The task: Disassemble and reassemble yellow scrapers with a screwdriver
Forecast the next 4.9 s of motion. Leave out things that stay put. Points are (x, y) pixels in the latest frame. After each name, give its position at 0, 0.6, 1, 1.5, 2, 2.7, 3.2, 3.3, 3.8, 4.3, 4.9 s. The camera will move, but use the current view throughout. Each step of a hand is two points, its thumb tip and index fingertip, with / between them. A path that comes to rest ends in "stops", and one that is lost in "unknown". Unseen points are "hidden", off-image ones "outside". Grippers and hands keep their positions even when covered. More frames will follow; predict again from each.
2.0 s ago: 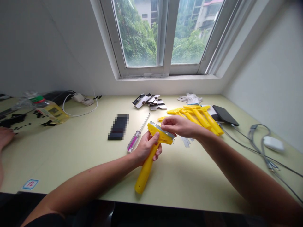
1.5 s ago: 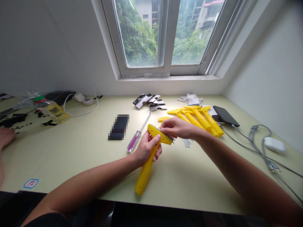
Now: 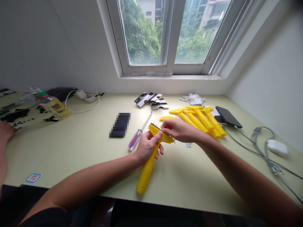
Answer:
yellow plastic scraper: (152, 156) (152, 157) (152, 156) (152, 157) (152, 156) (152, 155) (152, 155) (152, 155) (176, 141) stops
thin metal scraper blade: (160, 129) (161, 130) (161, 130) (161, 130) (160, 129) (160, 128) (160, 128) (160, 128) (181, 117) stops
left hand: (163, 131)/(162, 135) (163, 133)/(161, 135) (162, 132)/(161, 135) (162, 132)/(160, 135) (162, 131)/(159, 133) (161, 130)/(160, 134) (159, 128)/(159, 135) (160, 128)/(160, 134) (149, 126)/(159, 127) (158, 130)/(160, 130) (161, 133)/(162, 132)
right hand: (162, 130)/(165, 132) (163, 131)/(165, 134) (162, 132)/(164, 134) (162, 132)/(164, 134) (162, 137)/(165, 135) (161, 137)/(166, 136) (162, 133)/(165, 135) (162, 134)/(164, 134) (184, 125)/(185, 124) (186, 124)/(188, 124) (186, 125)/(188, 124)

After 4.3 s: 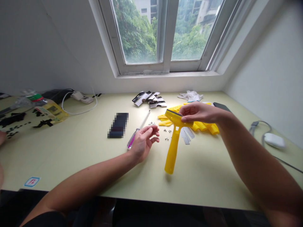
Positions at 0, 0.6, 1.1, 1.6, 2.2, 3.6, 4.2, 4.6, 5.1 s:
yellow plastic scraper: (175, 138) (175, 138) (165, 144) (150, 149) (149, 145) (144, 141) (149, 148) stops
thin metal scraper blade: (178, 114) (179, 115) (169, 119) (154, 123) (153, 121) (146, 117) (152, 122) stops
left hand: (155, 128)/(158, 128) (158, 131)/(159, 130) (163, 133)/(165, 131) (158, 126)/(157, 133) (155, 122)/(156, 130) (149, 119)/(148, 125) (154, 124)/(154, 132) stops
right hand: (182, 121)/(185, 121) (183, 122)/(185, 121) (172, 126)/(174, 127) (166, 123)/(165, 126) (172, 129)/(173, 132) (155, 124)/(157, 125) (168, 122)/(168, 121) (161, 127)/(160, 130) (157, 130)/(159, 130)

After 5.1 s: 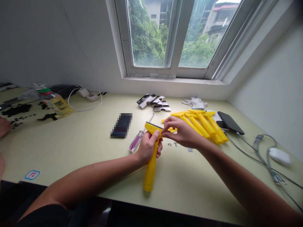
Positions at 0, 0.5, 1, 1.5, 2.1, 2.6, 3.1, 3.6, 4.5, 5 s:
yellow plastic scraper: (153, 154) (153, 154) (153, 154) (153, 155) (154, 154) (153, 153) (160, 143) (159, 133) (160, 129) (152, 139)
thin metal scraper blade: (157, 127) (157, 126) (157, 126) (157, 127) (161, 127) (162, 127) (167, 121) (171, 117) (171, 119) (170, 126)
left hand: (161, 130)/(160, 138) (161, 130)/(160, 138) (160, 129)/(160, 138) (162, 131)/(161, 139) (163, 131)/(164, 139) (165, 131)/(163, 139) (159, 125)/(158, 120) (168, 131)/(175, 130) (168, 131)/(173, 129) (168, 121)/(166, 117)
right hand: (162, 134)/(164, 135) (163, 134)/(164, 135) (163, 132)/(164, 134) (163, 135)/(162, 128) (166, 136)/(161, 130) (166, 138)/(164, 134) (173, 132)/(169, 127) (173, 127)/(171, 123) (172, 118)/(169, 116) (179, 115)/(172, 117)

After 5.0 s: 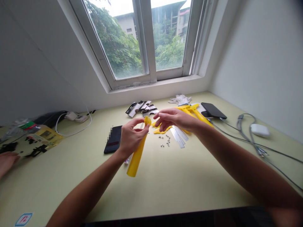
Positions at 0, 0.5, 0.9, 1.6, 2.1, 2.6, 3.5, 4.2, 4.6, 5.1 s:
yellow plastic scraper: (140, 147) (144, 157) (145, 158) stops
screwdriver with clear purple handle: (129, 160) (129, 160) (129, 160) (129, 160) (129, 160) (129, 160) (134, 136) (173, 95) (169, 106) (165, 108)
thin metal scraper blade: (155, 129) (156, 135) (156, 136) hidden hidden hidden hidden (156, 138) stops
left hand: (150, 126)/(149, 122) (151, 139)/(151, 138) (152, 141)/(152, 139) (151, 142)/(152, 140) stops
right hand: (159, 118)/(155, 121) (165, 137)/(163, 139) (158, 132)/(158, 133) (152, 139)/(152, 139) (150, 139)/(149, 133) (149, 141)/(149, 137) (127, 159)/(125, 159) (192, 79)/(192, 64) (182, 93)/(178, 80) (177, 96)/(175, 83)

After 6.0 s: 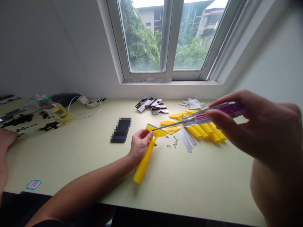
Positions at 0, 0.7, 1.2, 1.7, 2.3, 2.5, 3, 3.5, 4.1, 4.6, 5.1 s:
yellow plastic scraper: (148, 151) (146, 150) (146, 150) (146, 148) (147, 150) (147, 149) (146, 148) (146, 149) (147, 148) (138, 136) (130, 127)
screwdriver with clear purple handle: (196, 119) (189, 116) (189, 117) (189, 122) (189, 117) (188, 121) (188, 118) (185, 116) (185, 117) (202, 122) (144, 142)
thin metal scraper blade: (157, 128) (154, 127) (155, 127) (154, 126) (155, 126) (155, 127) (154, 126) (153, 126) (153, 126) (141, 114) (129, 105)
left hand: (155, 132)/(153, 132) (153, 130)/(151, 131) (153, 130)/(150, 130) (152, 129)/(150, 131) (152, 130)/(148, 132) (153, 131)/(148, 133) (152, 130)/(148, 133) (152, 130)/(147, 132) (152, 130)/(147, 132) (140, 118)/(135, 118) (128, 110)/(127, 110)
right hand: (206, 115)/(212, 109) (204, 110)/(201, 98) (203, 113)/(199, 101) (200, 121)/(197, 108) (201, 114)/(201, 102) (201, 120)/(198, 105) (201, 117)/(199, 102) (198, 113)/(197, 100) (194, 115)/(197, 106) (205, 123)/(213, 114) (141, 158)/(143, 153)

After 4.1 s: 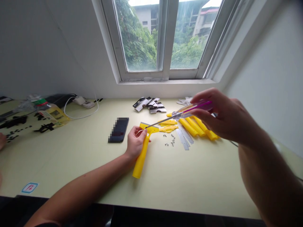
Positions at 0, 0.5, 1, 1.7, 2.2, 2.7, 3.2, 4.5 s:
yellow plastic scraper: (144, 147) (136, 135) (127, 126) (137, 137) (143, 141) (149, 152) stops
screwdriver with clear purple handle: (180, 115) (195, 119) (141, 141) (137, 130) stops
thin metal scraper blade: (150, 125) (138, 113) (126, 104) (140, 112) (150, 117) hidden hidden (158, 130)
left hand: (149, 128)/(144, 131) (137, 117)/(132, 117) (125, 109)/(124, 110) (141, 120)/(137, 117) (152, 130)/(149, 122) (162, 140)/(159, 133) (161, 141)/(159, 135) (153, 130)/(155, 133)
right hand: (189, 113)/(192, 104) (199, 121)/(207, 111) (139, 157)/(140, 152) (154, 128)/(156, 130) (162, 118)/(162, 119) (155, 128)/(156, 130) (156, 129)/(156, 131) (165, 124)/(164, 126)

